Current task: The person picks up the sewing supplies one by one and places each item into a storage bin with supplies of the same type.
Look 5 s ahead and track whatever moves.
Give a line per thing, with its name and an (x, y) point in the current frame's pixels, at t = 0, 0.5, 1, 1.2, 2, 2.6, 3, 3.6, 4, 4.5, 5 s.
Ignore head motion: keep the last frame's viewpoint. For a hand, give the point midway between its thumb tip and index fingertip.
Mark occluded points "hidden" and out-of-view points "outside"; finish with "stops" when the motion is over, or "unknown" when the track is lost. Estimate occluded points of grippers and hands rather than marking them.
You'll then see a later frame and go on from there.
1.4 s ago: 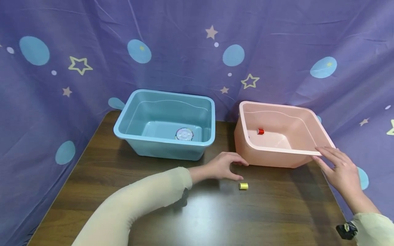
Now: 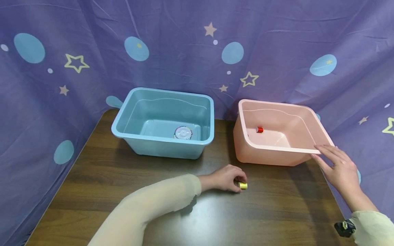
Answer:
yellow thread spool: (243, 186) (243, 186) (246, 186) (249, 186) (253, 177) (259, 164) (265, 150) (273, 134) (276, 128) stops
left hand: (239, 188) (240, 188) (243, 187) (246, 187) (250, 177) (256, 165) (261, 151) (270, 135) (272, 128) stops

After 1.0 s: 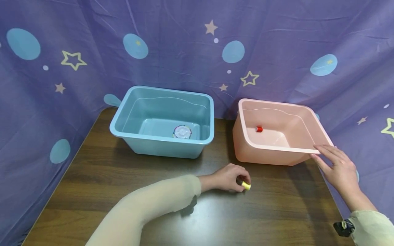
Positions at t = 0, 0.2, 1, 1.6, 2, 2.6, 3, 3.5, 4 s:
yellow thread spool: (246, 186) (249, 186) (253, 177) (260, 164) (266, 150) (274, 134) (277, 128) (277, 126) (275, 125)
left hand: (242, 186) (245, 186) (250, 177) (256, 165) (261, 151) (270, 135) (272, 128) stops

